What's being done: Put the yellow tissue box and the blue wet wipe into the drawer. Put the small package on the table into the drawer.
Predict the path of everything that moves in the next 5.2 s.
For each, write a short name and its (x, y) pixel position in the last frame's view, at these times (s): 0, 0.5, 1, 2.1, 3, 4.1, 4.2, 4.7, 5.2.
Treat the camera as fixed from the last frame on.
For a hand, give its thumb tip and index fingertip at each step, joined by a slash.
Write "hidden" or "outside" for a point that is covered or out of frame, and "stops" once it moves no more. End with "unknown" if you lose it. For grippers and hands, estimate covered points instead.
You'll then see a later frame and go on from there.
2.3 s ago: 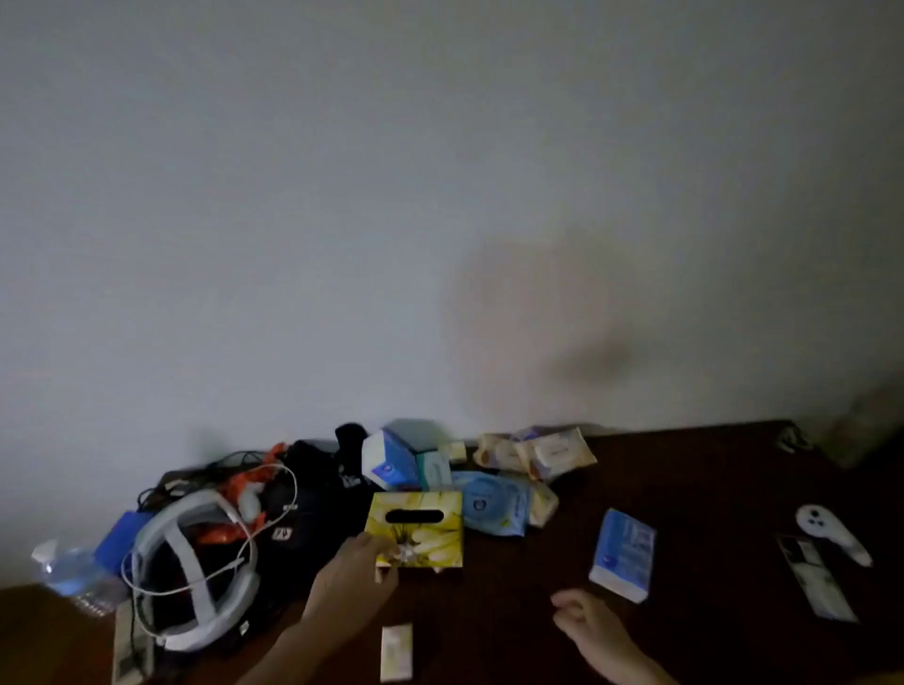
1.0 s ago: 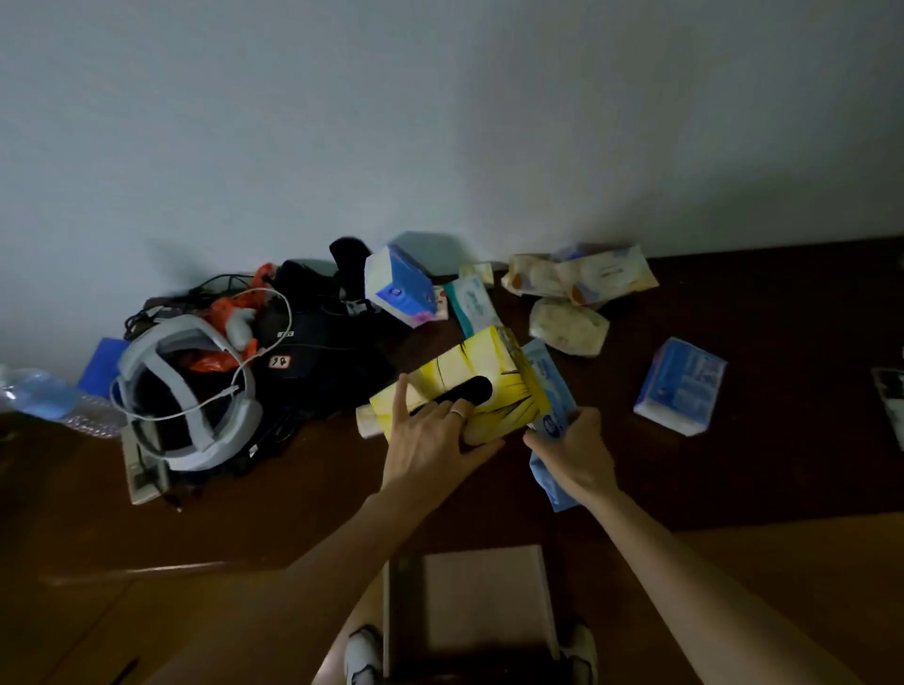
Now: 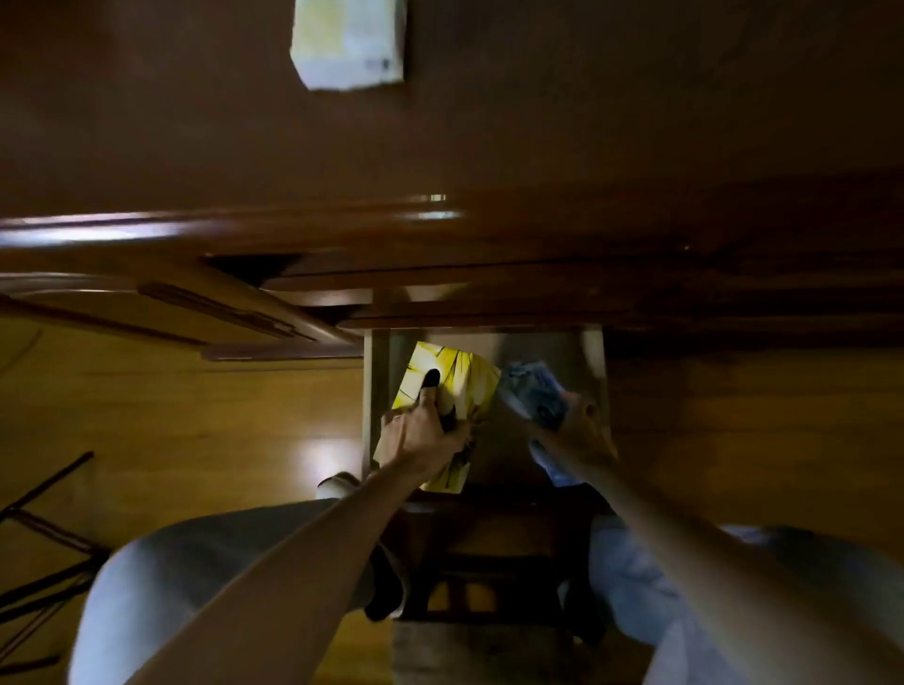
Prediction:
yellow tissue box: (439, 412) (419, 423) (410, 433) stops
light blue wet wipe pack: (545, 417) (515, 430) (530, 446) (475, 429) (474, 444) stops
small pale yellow tissue packet: (349, 35) (349, 35) (349, 35) (349, 35) (349, 35) outside outside (431, 368) (457, 445)
small pale yellow tissue packet: hidden hidden hidden hidden outside hidden hidden (418, 391) hidden
small white packet with red print: hidden hidden hidden hidden outside outside outside (545, 401) (541, 466)
left hand: (464, 418)/(435, 389) (453, 430)/(425, 405) (449, 426)/(401, 389) (455, 431)/(430, 381) (397, 391)/(403, 355) outside outside (479, 383)/(401, 328) (486, 458)/(453, 431)
right hand: (522, 426)/(553, 403) (498, 424)/(530, 406) (508, 437)/(547, 418) (466, 449)/(467, 393) (482, 387)/(471, 368) outside outside (548, 344)/(531, 289) (526, 455)/(536, 434)

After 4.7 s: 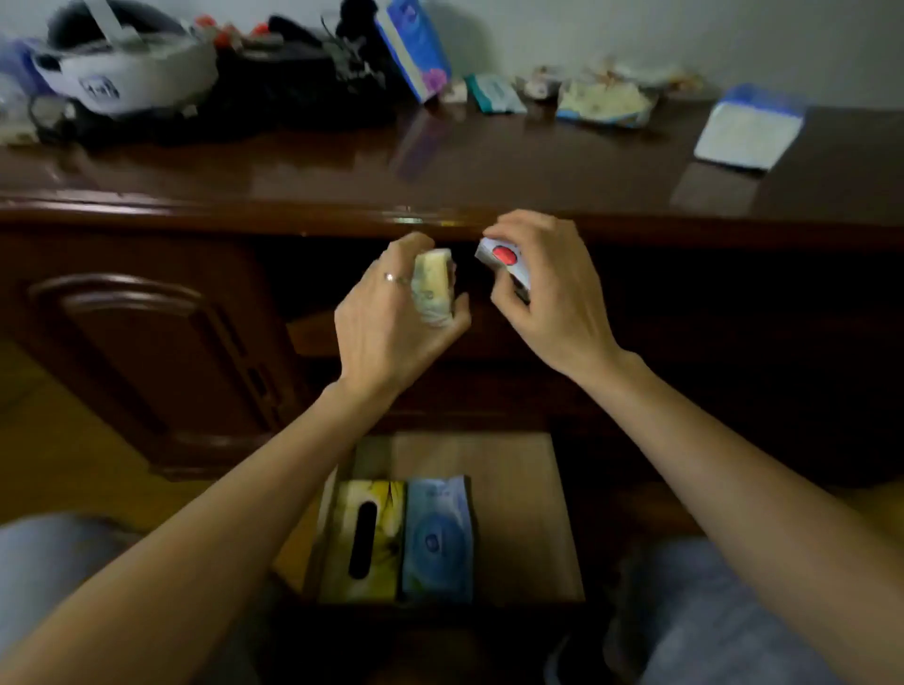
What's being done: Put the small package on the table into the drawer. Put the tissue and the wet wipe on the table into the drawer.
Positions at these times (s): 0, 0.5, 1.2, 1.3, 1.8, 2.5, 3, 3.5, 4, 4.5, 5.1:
small pale yellow tissue packet: (434, 282) (420, 519) (457, 536) (463, 542) (516, 571) (532, 578) stops
small pale yellow tissue packet: (422, 302) hidden hidden hidden (439, 527) (475, 526) (513, 520) (498, 509) (496, 510) (498, 529) (500, 531)
small white packet with red print: (504, 263) (505, 560) (487, 581) (487, 581) (487, 581) (487, 581) (487, 582) (497, 582) (507, 579) stops
left hand: (463, 295)/(423, 243) (450, 532)/(416, 509) (479, 568)/(449, 499) (479, 577)/(452, 495) (451, 544)/(436, 519) (474, 534)/(465, 530) (485, 565)/(494, 550) (487, 582)/(498, 560) (470, 570)/(484, 567) (473, 570)/(486, 557) (487, 566)/(494, 561)
right hand: (504, 267)/(494, 231) (490, 552)/(499, 535) (450, 515)/(456, 510) (456, 535)/(459, 510) (519, 563)/(516, 544) (488, 510)/(482, 497) (516, 532)/(514, 518) (497, 501)/(501, 504) (495, 500)/(499, 494) (500, 522)/(498, 500) (498, 521)/(504, 500)

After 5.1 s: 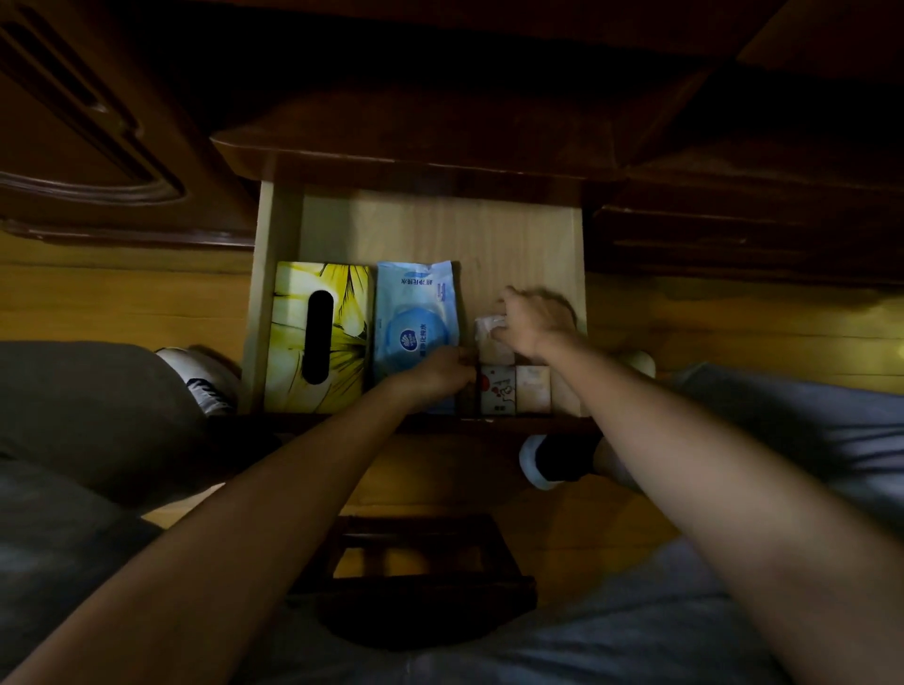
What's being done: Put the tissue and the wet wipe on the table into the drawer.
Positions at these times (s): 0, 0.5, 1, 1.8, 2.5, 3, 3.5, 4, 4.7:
small white packet with red print: hidden hidden hidden outside hidden hidden (402, 253) (410, 335) (406, 336)
small pale yellow tissue packet: hidden hidden hidden hidden outside hidden (560, 267) (525, 310) (528, 339)
left hand: (474, 377)/(483, 370) outside unknown
right hand: (492, 327)/(501, 301) outside unknown

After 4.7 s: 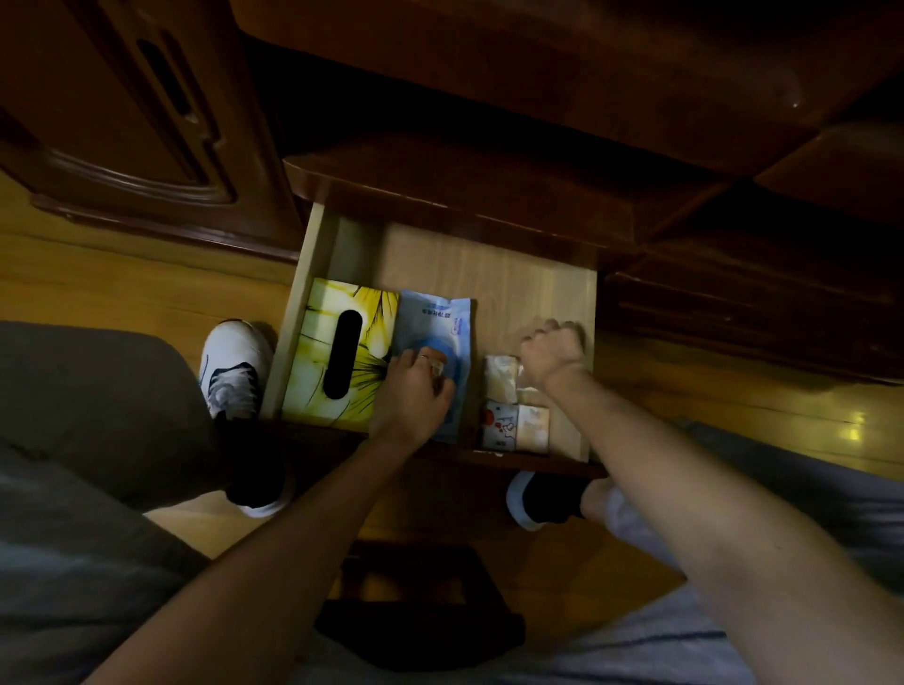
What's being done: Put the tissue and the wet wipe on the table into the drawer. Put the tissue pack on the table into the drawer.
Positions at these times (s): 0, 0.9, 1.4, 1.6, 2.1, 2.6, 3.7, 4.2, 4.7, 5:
small white packet with red print: (432, 363) (442, 370) (440, 373) (441, 372) (474, 374) (459, 374) (539, 342) (560, 351) stops
left hand: (446, 376)/(433, 363) (452, 379)/(441, 361) (451, 380)/(440, 362) (453, 374)/(441, 360) (501, 398)/(453, 307) (426, 368)/(427, 338) (509, 350)/(508, 345) (507, 322)/(526, 310) unknown
right hand: (519, 379)/(536, 350) (497, 343)/(490, 302) (485, 356)/(498, 306) (494, 340)/(501, 302) (469, 373)/(461, 355) (465, 389)/(462, 343) (552, 333)/(552, 332) (572, 319)/(566, 294) unknown

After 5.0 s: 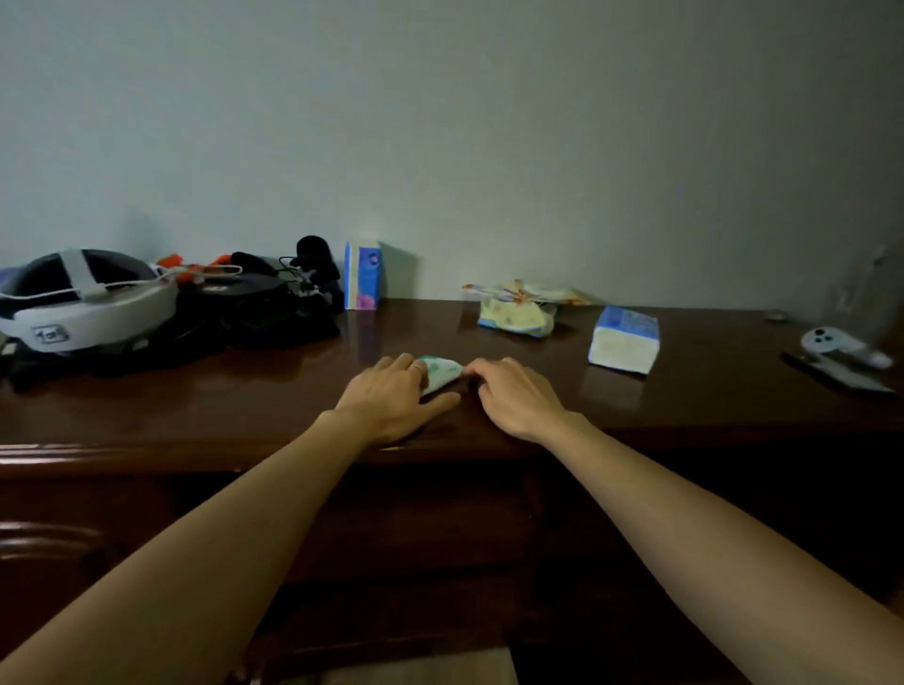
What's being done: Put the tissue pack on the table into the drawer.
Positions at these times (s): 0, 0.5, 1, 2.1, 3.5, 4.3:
teal and white wet wipe pack: (435, 373) (428, 328) (427, 325) (357, 570) outside outside
beige wet wipe pack: (551, 295) (551, 295) (525, 289) (412, 530) outside outside
left hand: (457, 394)/(422, 379) (444, 344)/(426, 332) (445, 343)/(425, 330) (335, 565)/(357, 507) outside outside
right hand: (484, 378)/(464, 366) (481, 301)/(491, 298) (487, 309)/(492, 304) (463, 573)/(456, 574) outside outside

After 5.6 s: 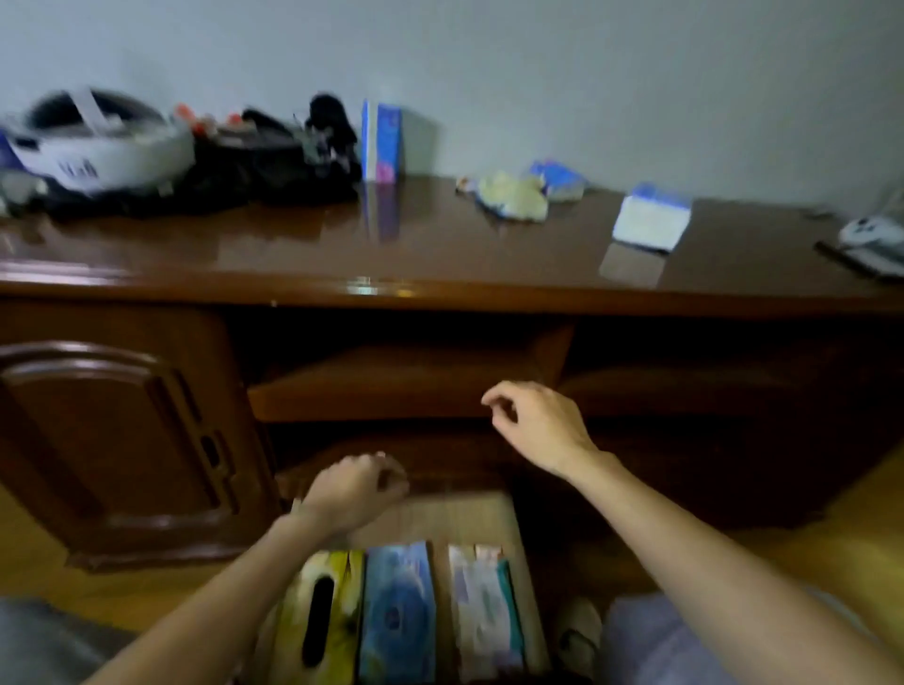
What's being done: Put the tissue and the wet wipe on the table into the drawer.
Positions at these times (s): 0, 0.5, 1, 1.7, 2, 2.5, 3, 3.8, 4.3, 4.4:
beige wet wipe pack: (470, 185) (470, 185) (475, 187) (429, 212) (399, 251) (404, 329) (413, 545) (391, 602) (402, 603) (418, 596)
flat blue and pink tissue pack: (557, 179) (557, 179) (557, 179) (567, 197) (566, 239) (524, 349) (486, 674) (503, 641) (506, 643) (516, 630)
crumpled pale yellow wipe pack: (511, 196) (511, 196) (516, 214) (493, 230) (493, 230) (493, 230) (493, 230) hidden hidden hidden
left hand: (406, 484)/(405, 482) (453, 203)/(461, 194) (476, 198)/(483, 184) (432, 233)/(402, 234) (431, 320)/(388, 258) (401, 394)/(404, 371) (395, 550)/(405, 537) (376, 582)/(365, 595) (389, 581)/(380, 592) (405, 574)/(400, 578)
right hand: (495, 407)/(483, 401) (506, 216)/(511, 187) (503, 199)/(540, 192) (545, 206)/(550, 220) (537, 259)/(569, 223) (517, 378)/(513, 375) (446, 562)/(445, 618) (457, 591)/(479, 595) (481, 588)/(495, 580) (484, 571)/(498, 569)

